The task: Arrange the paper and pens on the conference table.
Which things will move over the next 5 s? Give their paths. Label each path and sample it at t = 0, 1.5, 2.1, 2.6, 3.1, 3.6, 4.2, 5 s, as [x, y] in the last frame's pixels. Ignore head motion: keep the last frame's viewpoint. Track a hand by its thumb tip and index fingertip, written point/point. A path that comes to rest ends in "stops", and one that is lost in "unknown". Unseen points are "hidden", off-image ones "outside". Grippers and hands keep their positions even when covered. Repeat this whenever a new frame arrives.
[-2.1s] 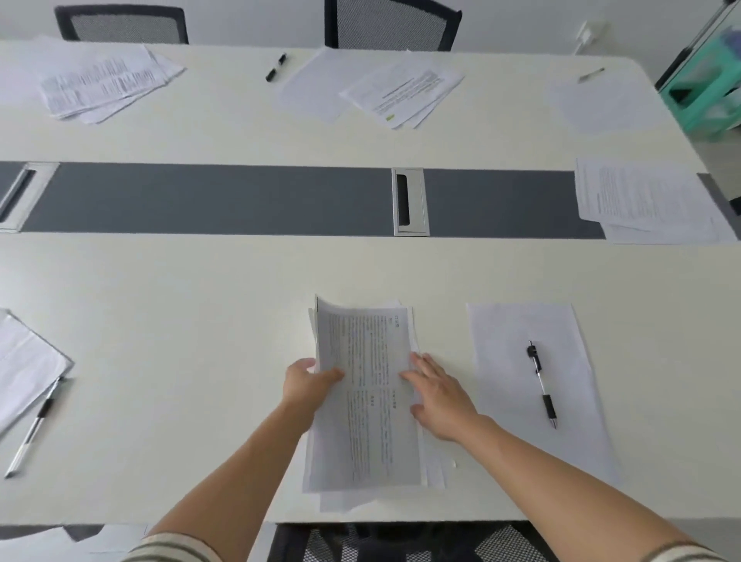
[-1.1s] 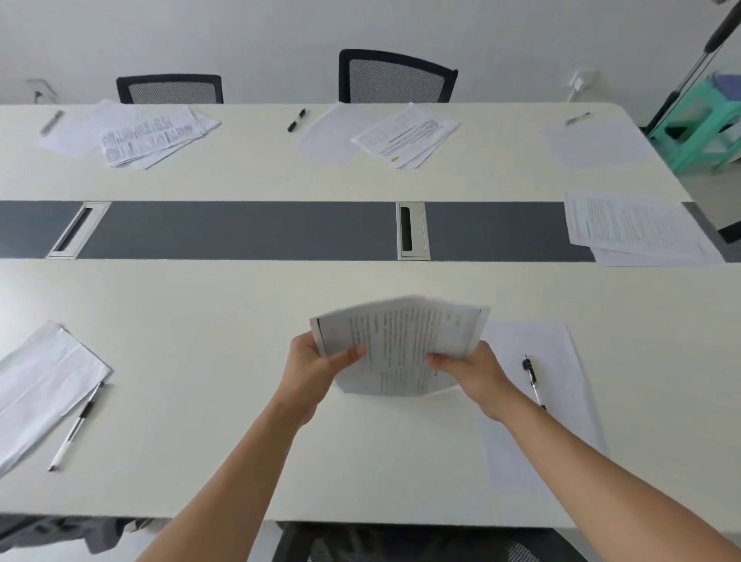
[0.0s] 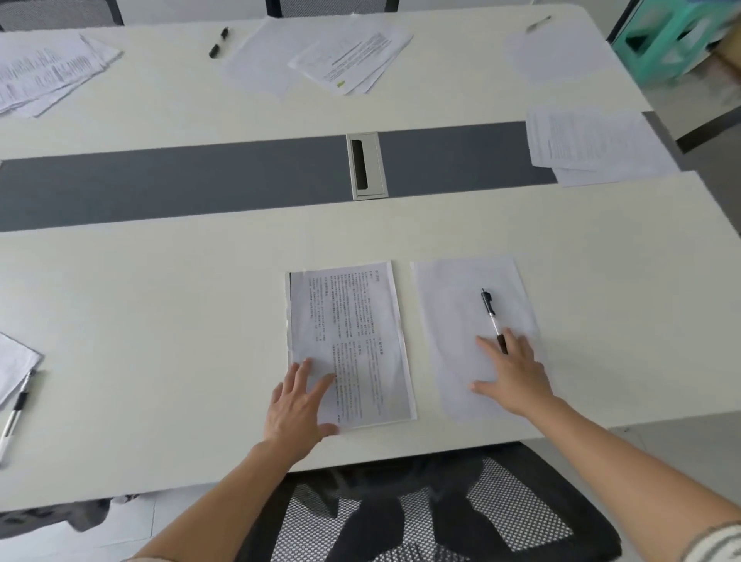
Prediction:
stack of printed text pages: [350, 345] [342, 338] [339, 329] [339, 329] [339, 329] hidden hidden hidden
blank white sheet: [477, 334] [457, 332] [461, 339] [461, 339] hidden hidden hidden hidden
left hand: [341, 423]/[332, 366] [332, 413]/[320, 362] outside/[356, 553] outside unknown
right hand: [470, 381]/[480, 335] [455, 377]/[471, 336] [543, 494]/[539, 487] outside outside outside outside outside

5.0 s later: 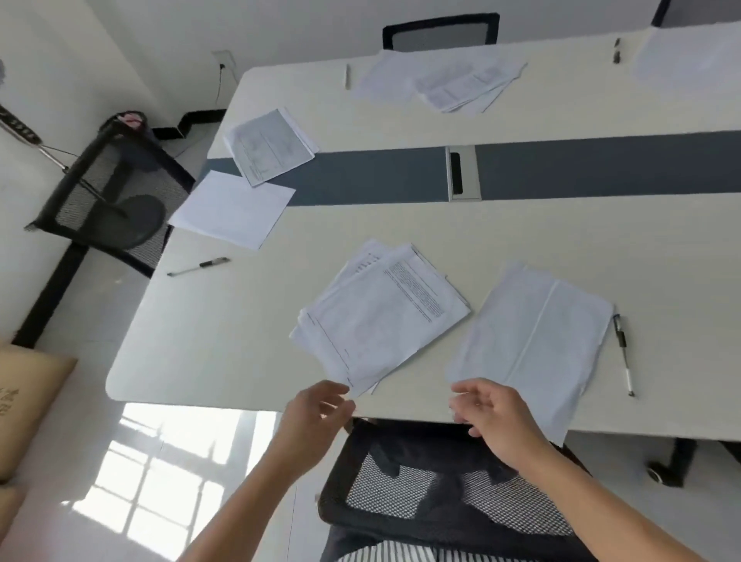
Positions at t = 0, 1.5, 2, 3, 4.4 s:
paper stack with one printed paragraph: [380, 316] [369, 273] [372, 307] stops
left hand: [351, 400]/[350, 390] [315, 268]/[318, 248] [327, 296]/[331, 297] [328, 368]/[330, 352] [360, 369]/[353, 333]
right hand: [451, 400]/[447, 390] [386, 275]/[388, 252] [382, 311]/[385, 302] [392, 368]/[405, 330] [542, 334]/[564, 316]

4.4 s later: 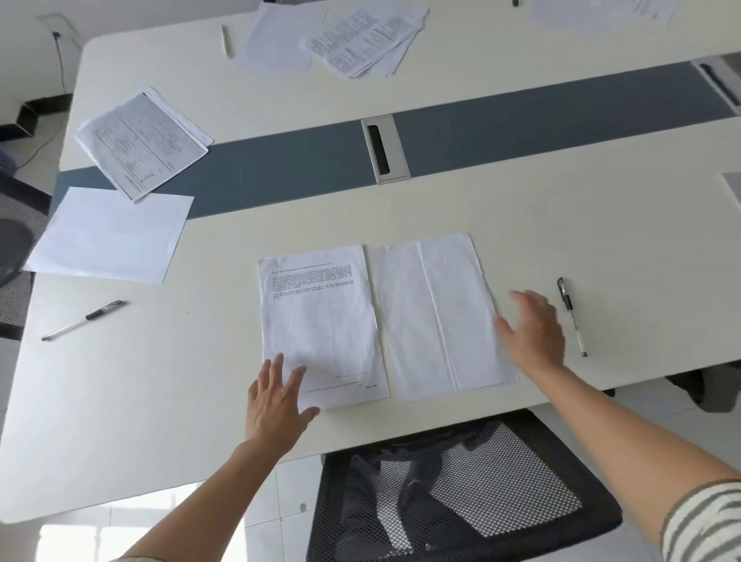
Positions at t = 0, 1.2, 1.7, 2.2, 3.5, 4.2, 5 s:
black and clear pen: [572, 316] [437, 311] stops
left hand: [319, 401]/[302, 361] [313, 411]/[306, 382] [308, 405]/[303, 382] outside outside outside outside
right hand: [498, 319]/[515, 294] [428, 363]/[441, 330] [417, 359]/[426, 341] [318, 534]/[312, 526] outside outside outside

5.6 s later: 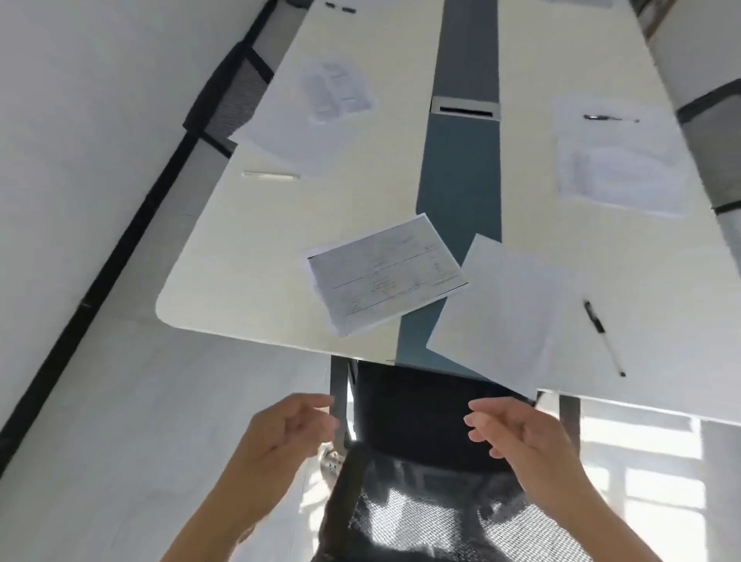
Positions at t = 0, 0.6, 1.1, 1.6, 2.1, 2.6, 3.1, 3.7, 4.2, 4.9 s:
stack of printed forms: [386, 273] [381, 275] [390, 306] [393, 335] [383, 239] [400, 278] [395, 303] [395, 281] stops
blank white sheet: [504, 313] [504, 313] [504, 313] [504, 313] [504, 313] [504, 313] [504, 313] [504, 313] [505, 305] [505, 296]
left hand: [337, 421]/[337, 406] [340, 329]/[345, 307] [336, 370]/[350, 324] [350, 406]/[355, 385] [346, 241]/[338, 218] [350, 264]/[349, 256] [337, 345]/[339, 323] [368, 333]/[365, 310] [380, 336]/[376, 305] [386, 338]/[380, 307]
right hand: [476, 422]/[469, 413] [430, 402]/[430, 395] [395, 369]/[398, 382] [403, 356]/[409, 353] [418, 270]/[418, 257] [409, 284]/[417, 272] [423, 302]/[437, 293] [421, 330]/[422, 303] [468, 335]/[488, 306] [525, 307]/[541, 291]

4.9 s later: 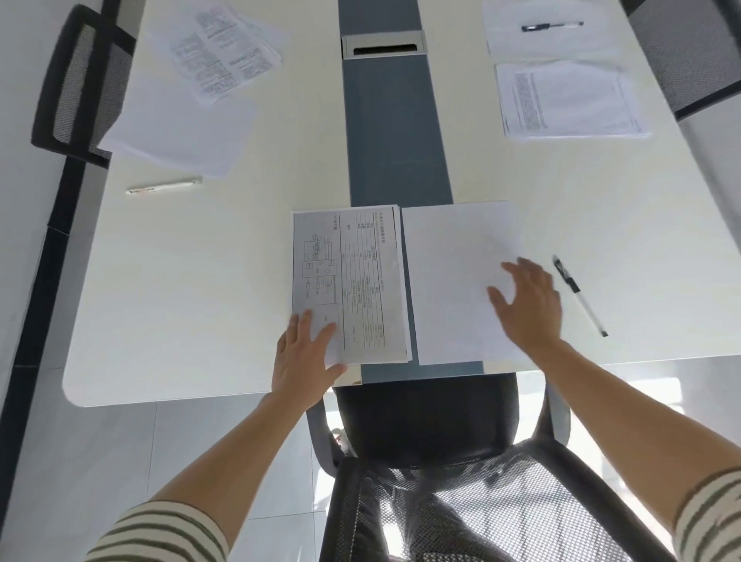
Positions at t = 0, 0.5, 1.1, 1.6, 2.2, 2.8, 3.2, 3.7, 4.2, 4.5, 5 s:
stack of printed forms: [350, 286] [348, 283] [348, 285] [351, 287] [345, 270] stops
black and clear pen: [579, 295] [512, 266] [472, 277] stops
left hand: [345, 360]/[332, 323] [355, 360]/[344, 331] [343, 360]/[324, 326] [330, 360]/[316, 331] [308, 371]/[301, 357] outside outside outside outside outside outside
right hand: [491, 288]/[506, 264] [527, 294]/[523, 284] [427, 306]/[428, 285] [417, 321]/[424, 290] [409, 327]/[413, 313] outside outside outside outside outside outside

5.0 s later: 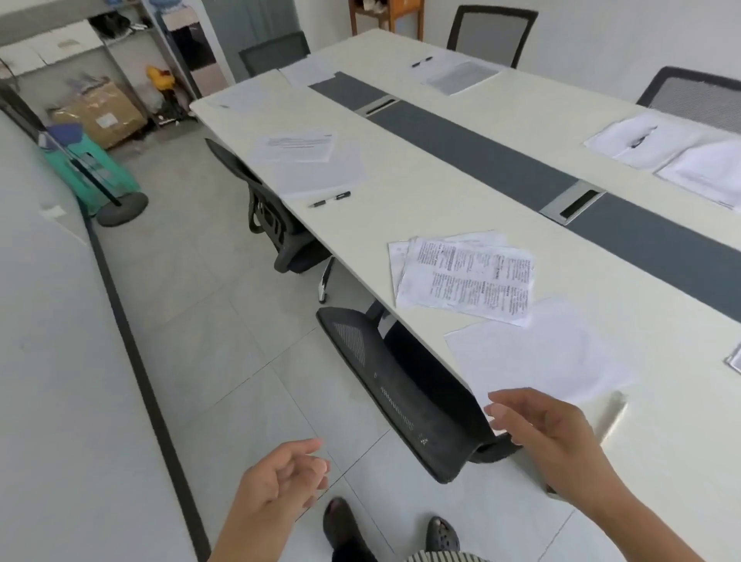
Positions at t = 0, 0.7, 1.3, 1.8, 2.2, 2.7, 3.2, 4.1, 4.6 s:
stack of two-column printed pages: [465, 277] [465, 277] [459, 281] [451, 280] [463, 268] [466, 233] [457, 260] [450, 282] [452, 280]
blank white sheet: [538, 357] [538, 357] [538, 357] [538, 357] [538, 357] [538, 357] [538, 357] [529, 348] [525, 342]
left hand: [317, 473]/[326, 453] [363, 240]/[373, 241] [414, 260]/[420, 247] [388, 278]/[400, 260] [399, 241]/[402, 225] [437, 198]/[447, 187] [421, 216]/[425, 214] [407, 297]/[431, 275] [409, 297]/[432, 274]
right hand: [497, 412]/[490, 411] [448, 323]/[451, 319] [453, 302]/[455, 301] [457, 278]/[458, 289] [456, 261]/[460, 259] [467, 230]/[479, 217] [474, 252]/[474, 251] [475, 347]/[514, 337] [487, 340]/[526, 335]

